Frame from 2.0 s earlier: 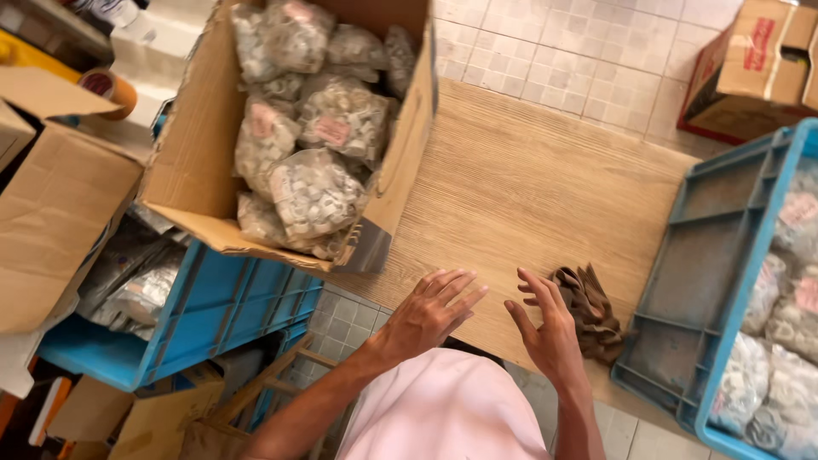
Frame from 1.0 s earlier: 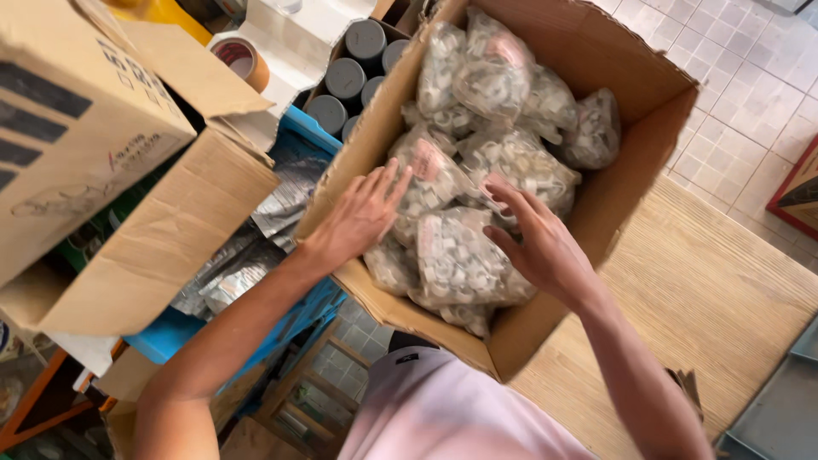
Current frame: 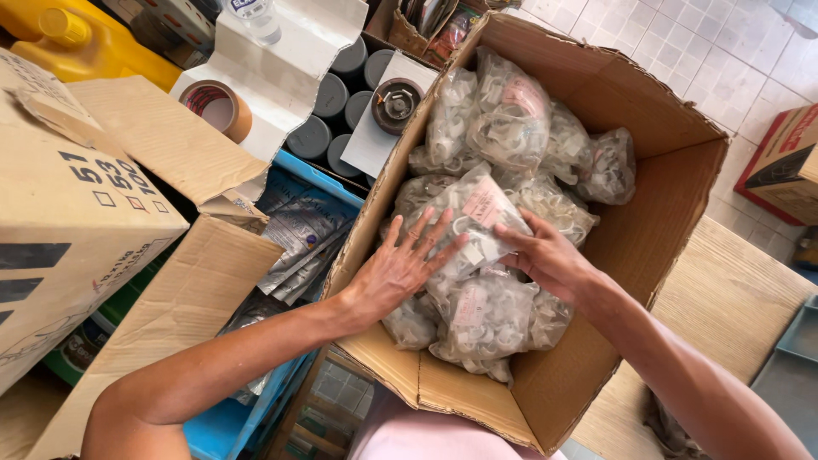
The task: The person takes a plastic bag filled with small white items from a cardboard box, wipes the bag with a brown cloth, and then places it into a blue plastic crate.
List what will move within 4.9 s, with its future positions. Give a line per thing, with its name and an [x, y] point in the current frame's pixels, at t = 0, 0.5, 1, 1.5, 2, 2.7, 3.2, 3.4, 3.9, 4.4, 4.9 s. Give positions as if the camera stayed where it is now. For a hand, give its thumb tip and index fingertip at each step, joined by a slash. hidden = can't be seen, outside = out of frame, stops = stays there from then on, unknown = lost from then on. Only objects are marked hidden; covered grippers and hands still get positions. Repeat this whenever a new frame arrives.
clear plastic bag of white clips: [470, 224] [567, 276] [747, 446] [639, 372] [635, 361] [638, 364] [630, 361] [623, 358] [631, 361] stops
brown cloth: [666, 428] [666, 428] [666, 428] [666, 428] [666, 428] [712, 415] [685, 389] [702, 384] [701, 382] [692, 367] [698, 363]
left hand: [425, 271]/[465, 238] [553, 325]/[603, 321] outside [622, 400]/[660, 410] [608, 395]/[641, 371] [636, 393]/[639, 360] [625, 382]/[633, 345] [613, 377]/[627, 344] [623, 384]/[631, 351] stops
right hand: [496, 229]/[493, 215] [611, 279]/[598, 239] [777, 433]/[748, 405] [648, 385]/[652, 361] [635, 383]/[649, 363] [687, 404]/[713, 387] [661, 374]/[672, 355] [687, 368]/[692, 345] [678, 363]/[669, 342] [676, 352]/[662, 338] [668, 339]/[653, 336]

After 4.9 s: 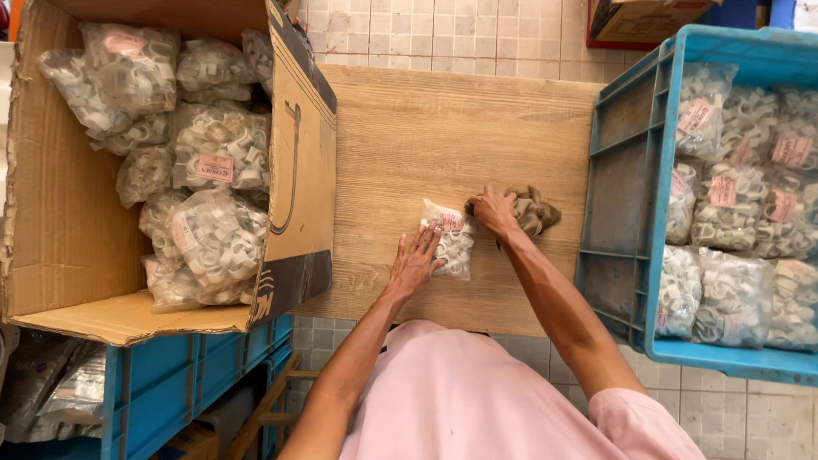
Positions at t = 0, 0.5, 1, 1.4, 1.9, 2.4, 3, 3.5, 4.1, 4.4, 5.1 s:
brown cloth: [524, 212] [522, 205] [515, 214] [511, 238] [517, 245] [514, 250] [525, 252] [529, 251] [530, 256] [519, 256] [522, 265]
left hand: [445, 262]/[440, 230] [446, 261]/[441, 229] [446, 260]/[441, 229] [445, 263]/[440, 235] [446, 262]/[441, 233] [442, 265]/[440, 235] [439, 266]/[441, 236] [435, 267]/[441, 237] [439, 264]/[442, 234] [439, 264]/[442, 234] [432, 283]/[442, 236]
right hand: [480, 203]/[474, 208] [481, 207]/[475, 210] [488, 220]/[481, 210] [469, 231]/[452, 218] [479, 246]/[463, 233] [469, 252]/[448, 238] [491, 256]/[466, 240] [486, 246]/[471, 221] [493, 255]/[475, 237] [475, 269]/[455, 241] [486, 279]/[474, 265]

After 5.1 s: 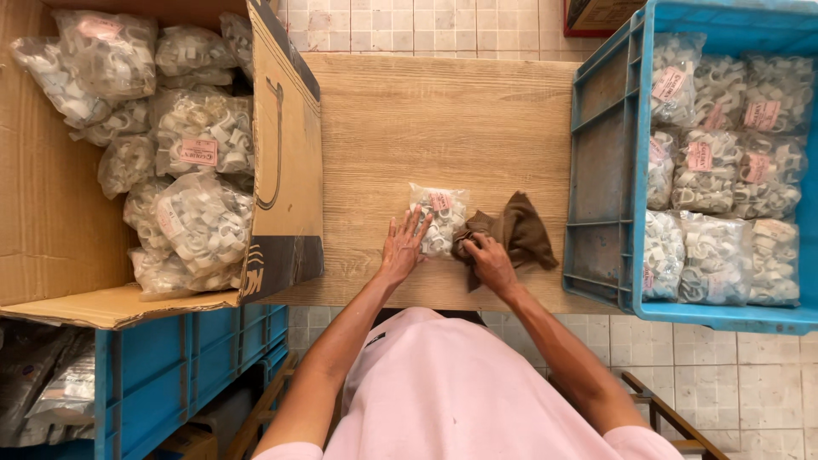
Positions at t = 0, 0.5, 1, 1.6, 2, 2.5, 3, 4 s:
brown cloth: [511, 239] [506, 240] [495, 242] [488, 217] [477, 208] [469, 207] [463, 200] [502, 226]
left hand: [424, 263]/[431, 215] [424, 259]/[430, 214] [423, 254]/[429, 214] [425, 258]/[435, 233] [427, 257]/[434, 230] [428, 260]/[434, 234] [427, 261]/[434, 234] [423, 215]/[435, 205]
right hand: [476, 256]/[464, 242] [463, 265]/[451, 261] [458, 257]/[443, 234] [438, 215]/[426, 209] [426, 208]/[414, 206] [423, 216]/[407, 209] [413, 205]/[403, 203] [460, 220]/[451, 197]

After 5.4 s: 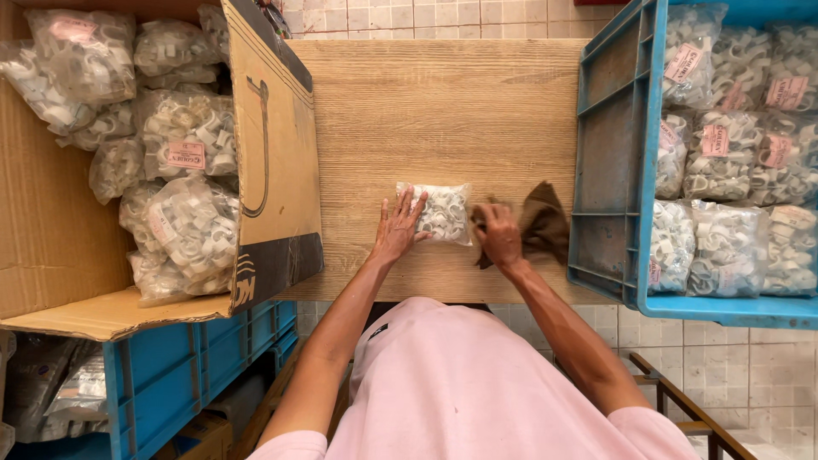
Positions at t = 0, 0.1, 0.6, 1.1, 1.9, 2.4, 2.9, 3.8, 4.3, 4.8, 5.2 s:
brown cloth: [529, 226] [506, 228] [528, 219] [525, 213] [529, 215] [504, 208] [519, 208] [521, 227] [534, 219] stops
left hand: [432, 236]/[427, 193] [433, 236]/[428, 193] [431, 237]/[427, 193] [431, 238]/[428, 194] [431, 237]/[425, 197] [430, 238]/[423, 198] [430, 238]/[424, 198] [430, 238]/[423, 199] [430, 237]/[422, 199] [425, 259]/[430, 229] [419, 255]/[424, 223]
right hand: [476, 226]/[477, 204] [450, 232]/[443, 213] [474, 219]/[480, 191] [481, 208]/[479, 187] [479, 215]/[473, 196] [449, 203]/[443, 192] [472, 191]/[464, 188] [467, 242]/[461, 231] [481, 244]/[478, 225] [444, 205]/[471, 195] [439, 207]/[453, 212]

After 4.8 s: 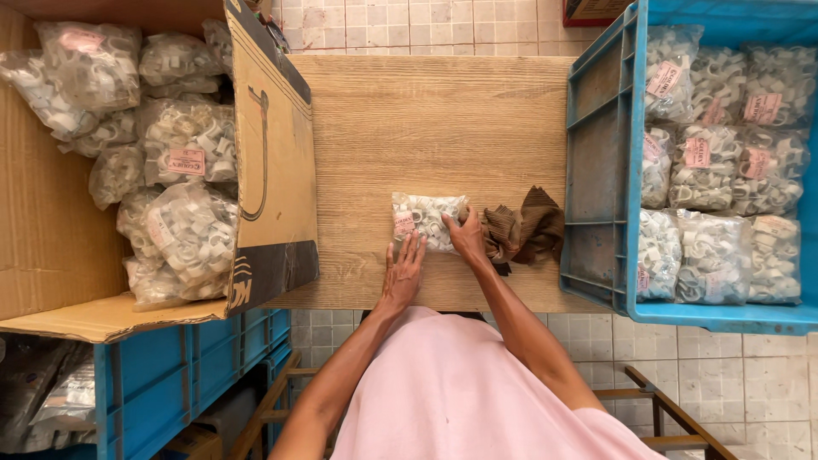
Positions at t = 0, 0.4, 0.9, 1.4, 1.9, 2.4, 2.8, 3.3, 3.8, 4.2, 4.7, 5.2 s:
clear plastic bag of white clips: [429, 222] [428, 228] [432, 208] [423, 220] [420, 223] [418, 215] [419, 225] [420, 225] [420, 225] [415, 217] stops
brown cloth: [524, 230] [524, 230] [524, 230] [524, 230] [519, 228] [477, 212] [500, 205] [501, 193] [484, 201] [501, 213] stops
left hand: [419, 268]/[424, 238] [413, 265]/[419, 232] [421, 224]/[428, 212] [410, 241]/[398, 233] [414, 260]/[409, 207] [418, 253]/[415, 214] [423, 253]/[416, 216] [424, 251]/[417, 215] [424, 251]/[419, 215] [414, 236]/[422, 205] stops
right hand: [439, 216]/[465, 206] [434, 217]/[448, 223] [430, 240]/[435, 229] [443, 255]/[435, 227] [486, 257]/[480, 230] [421, 240]/[420, 217] [456, 193]/[450, 176] [455, 187]/[444, 179] [444, 207]/[429, 196] [460, 215]/[447, 198] [460, 230]/[447, 214] [454, 236]/[444, 212]

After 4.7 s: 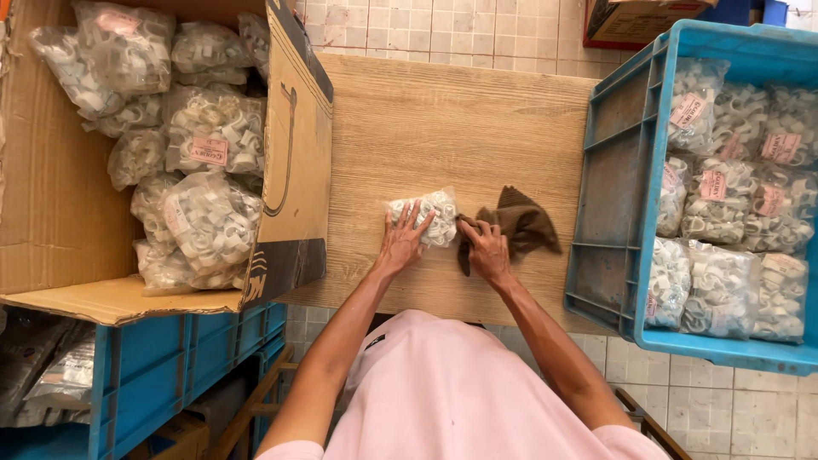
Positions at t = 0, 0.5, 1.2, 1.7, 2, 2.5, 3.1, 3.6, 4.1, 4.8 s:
brown cloth: [514, 226] [511, 227] [519, 221] [511, 213] [516, 210] [503, 222] [508, 223] [505, 216] [527, 212] [506, 232]
left hand: [425, 248]/[434, 212] [423, 246]/[434, 213] [422, 247]/[433, 213] [423, 246]/[434, 212] [423, 246]/[434, 212] [422, 246]/[434, 212] [407, 246]/[424, 209] [413, 245]/[423, 209] [414, 244]/[425, 209] [434, 253]/[428, 213]
right hand: [470, 240]/[459, 222] [464, 245]/[456, 221] [477, 217]/[469, 196] [468, 210]/[451, 189] [472, 218]/[458, 205] [451, 238]/[443, 223] [453, 240]/[452, 236] [452, 236]/[448, 229] [471, 218]/[464, 203] [456, 258]/[449, 236]

